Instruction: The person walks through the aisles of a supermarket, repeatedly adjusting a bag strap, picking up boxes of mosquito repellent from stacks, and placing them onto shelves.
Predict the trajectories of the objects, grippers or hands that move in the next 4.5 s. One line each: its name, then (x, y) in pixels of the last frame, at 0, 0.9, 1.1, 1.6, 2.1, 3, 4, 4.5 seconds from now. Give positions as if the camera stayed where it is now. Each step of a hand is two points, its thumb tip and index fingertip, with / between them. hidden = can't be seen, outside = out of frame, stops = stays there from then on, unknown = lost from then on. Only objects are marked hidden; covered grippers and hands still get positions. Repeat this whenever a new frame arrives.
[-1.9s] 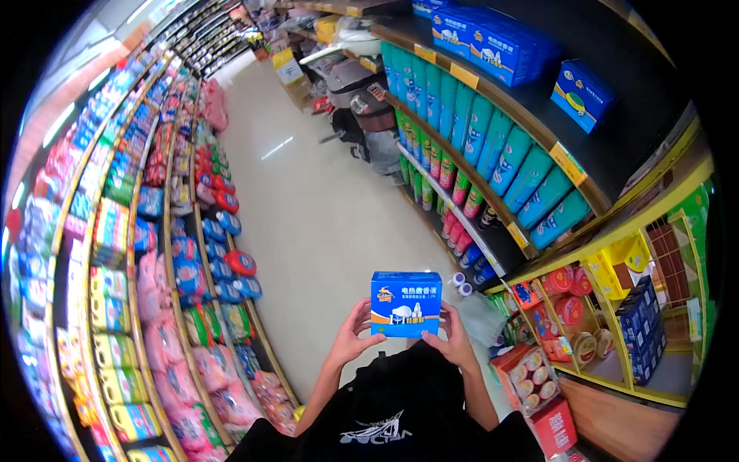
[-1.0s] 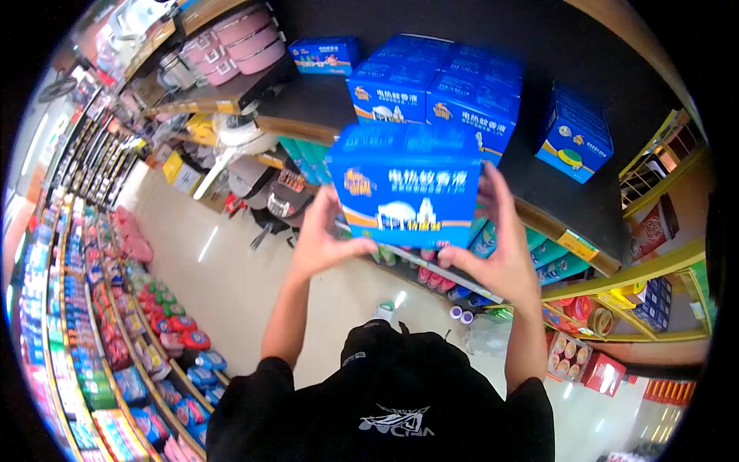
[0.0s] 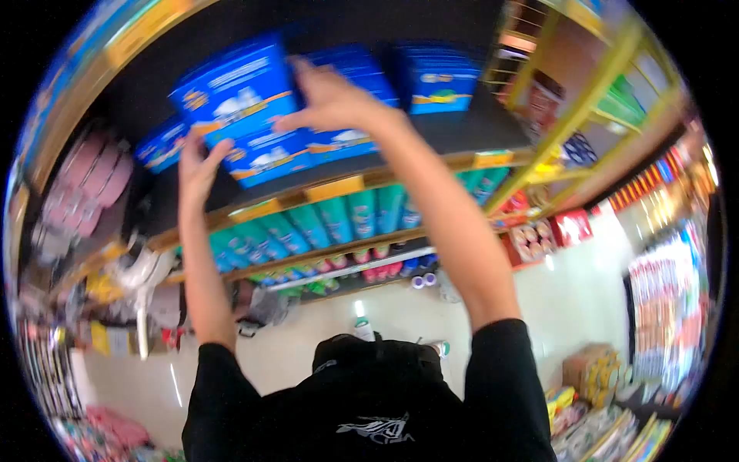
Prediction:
left hand: (229, 140)/(217, 124) (438, 359)/(451, 351) (493, 366)/(499, 353) (562, 365)/(565, 363) (614, 304)/(615, 301) (636, 308)/(636, 306) (647, 296)/(648, 296) (662, 266)/(662, 263)
right hand: (281, 130)/(294, 62) (473, 390)/(478, 379) (484, 390)/(491, 384) (521, 394)/(523, 385) (608, 346)/(609, 344) (635, 314)/(636, 316) (644, 300)/(642, 305) (660, 268)/(657, 271)

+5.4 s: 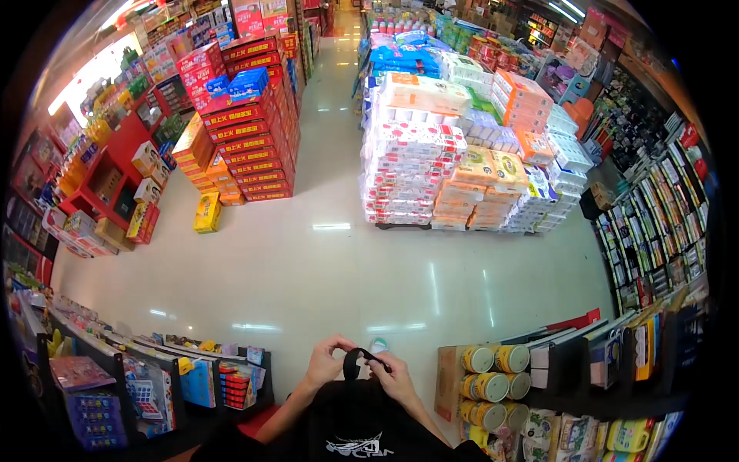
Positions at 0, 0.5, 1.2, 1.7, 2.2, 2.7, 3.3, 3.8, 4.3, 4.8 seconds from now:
left hand: (358, 353)/(355, 348) (388, 308)/(388, 303) (295, 224)/(296, 219) (252, 206)/(251, 203) (254, 168)/(252, 167) (272, 138)/(271, 136) (280, 134)/(283, 130) (253, 129)/(252, 126) (224, 128)/(224, 127) (212, 131)/(213, 128)
right hand: (371, 363)/(367, 356) (396, 305)/(395, 298) (301, 225)/(303, 224) (274, 202)/(274, 202) (255, 165)/(255, 165) (273, 129)/(274, 130) (286, 128)/(288, 129) (254, 120)/(253, 121) (229, 128)/(229, 128) (226, 121)/(232, 118)

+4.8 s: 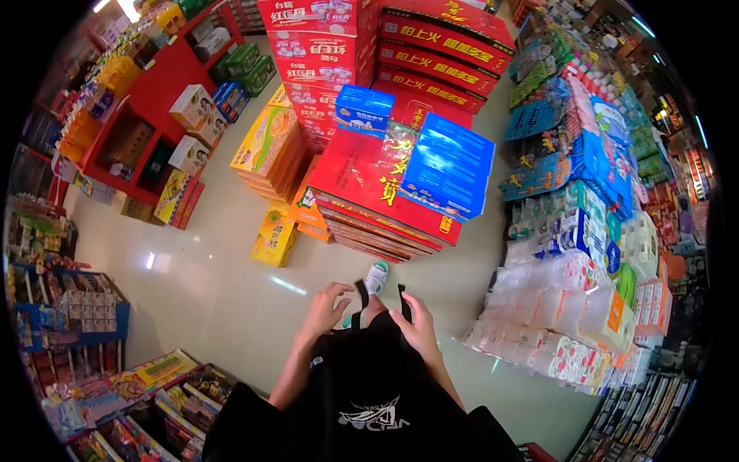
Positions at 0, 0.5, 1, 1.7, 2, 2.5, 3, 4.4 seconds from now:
blue mosquito repellent box: (364, 112) (364, 112) (364, 112) (347, 137) (327, 167) (325, 227) (330, 299) (358, 416)
left hand: (351, 301)/(351, 288) (333, 189)/(330, 182) (332, 106)/(332, 103) (323, 142)/(335, 106) (300, 174)/(321, 135) (303, 229)/(317, 195) (307, 305)/(324, 275) (345, 416)/(371, 396)
right hand: (393, 312)/(404, 294) (365, 208)/(372, 186) (357, 131)/(392, 124) (339, 159)/(374, 146) (318, 191)/(351, 174) (320, 248)/(348, 237) (327, 323)/(375, 308) (350, 427)/(376, 440)

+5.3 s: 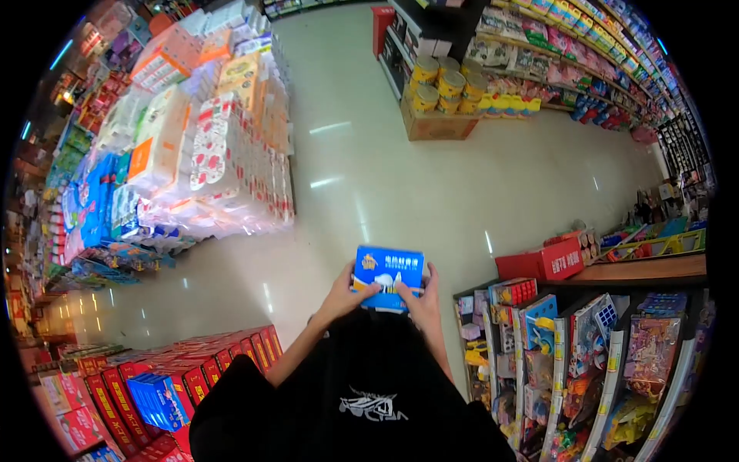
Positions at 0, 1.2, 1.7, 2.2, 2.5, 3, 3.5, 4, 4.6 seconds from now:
blue mosquito repellent box: (388, 278) (513, 162) (533, 127) (539, 93) (553, 96) (595, 125) (605, 136) (619, 137) (620, 131)
left hand: (378, 287)/(365, 262) (498, 169)/(496, 131) (515, 124)/(518, 103) (522, 76)/(533, 77) (536, 79)/(550, 82) (584, 108)/(585, 109) (598, 123)/(596, 120) (613, 125)/(611, 121) (615, 121)/(612, 118)
right hand: (397, 286)/(430, 265) (527, 171)/(528, 170) (548, 133)/(541, 138) (547, 100)/(546, 113) (561, 100)/(557, 112) (601, 126)/(599, 138) (608, 138)/(611, 156) (620, 137)/(626, 156) (619, 131)/(627, 147)

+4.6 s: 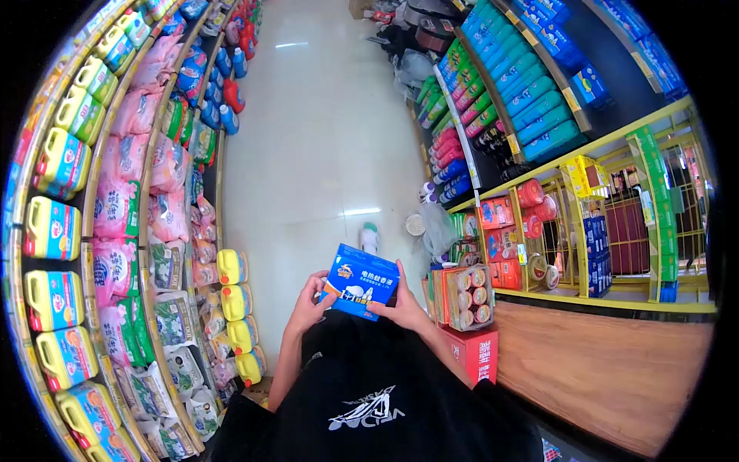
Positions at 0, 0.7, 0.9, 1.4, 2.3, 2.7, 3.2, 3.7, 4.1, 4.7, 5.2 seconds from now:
blue mosquito repellent box: (361, 282) (400, 164) (413, 141) (429, 101) (526, 10) (576, 19) (578, 24) (576, 27) (574, 19) (574, 11) (574, 11)
left hand: (335, 294)/(321, 291) (373, 175)/(362, 170) (387, 154)/(377, 149) (407, 109)/(398, 106) (506, 15)/(512, 10) (536, 2)/outside (544, 5)/(547, 7) (543, 4)/(545, 8) (540, 1)/(546, 9) outside/(544, 8) (537, 6)/(538, 11)
right hand: (370, 309)/(401, 261) (408, 185)/(429, 168) (422, 158)/(439, 150) (436, 120)/(453, 118) (522, 26)/(552, 32) (572, 33)/(597, 36) (578, 33)/(598, 39) (577, 35)/(595, 36) (566, 18)/(586, 23) (553, 14)/(582, 22) (551, 16)/(584, 24)

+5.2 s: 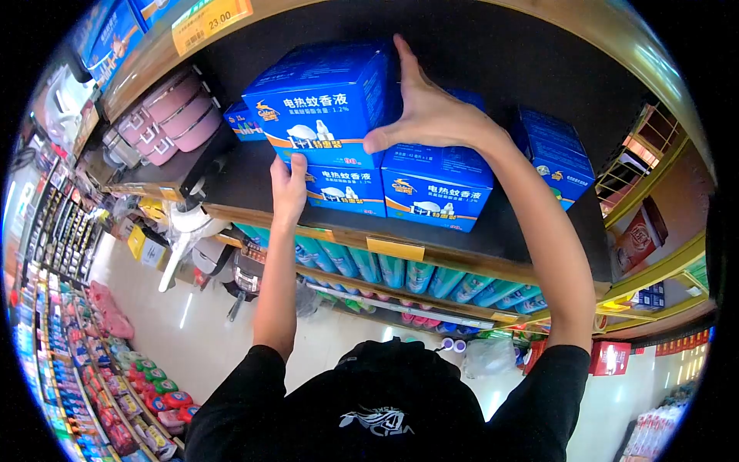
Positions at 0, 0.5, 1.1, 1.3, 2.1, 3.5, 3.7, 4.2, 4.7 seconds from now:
left hand: (297, 152)/(301, 139) (319, 158)/(311, 145) (259, 219)/(221, 187) (366, 388)/(393, 377) (470, 444)/(476, 444) outside outside outside outside
right hand: (361, 152)/(401, 42) (363, 159)/(403, 52) (437, 365)/(518, 329) (401, 447)/(423, 443) outside/(479, 454) outside outside outside outside

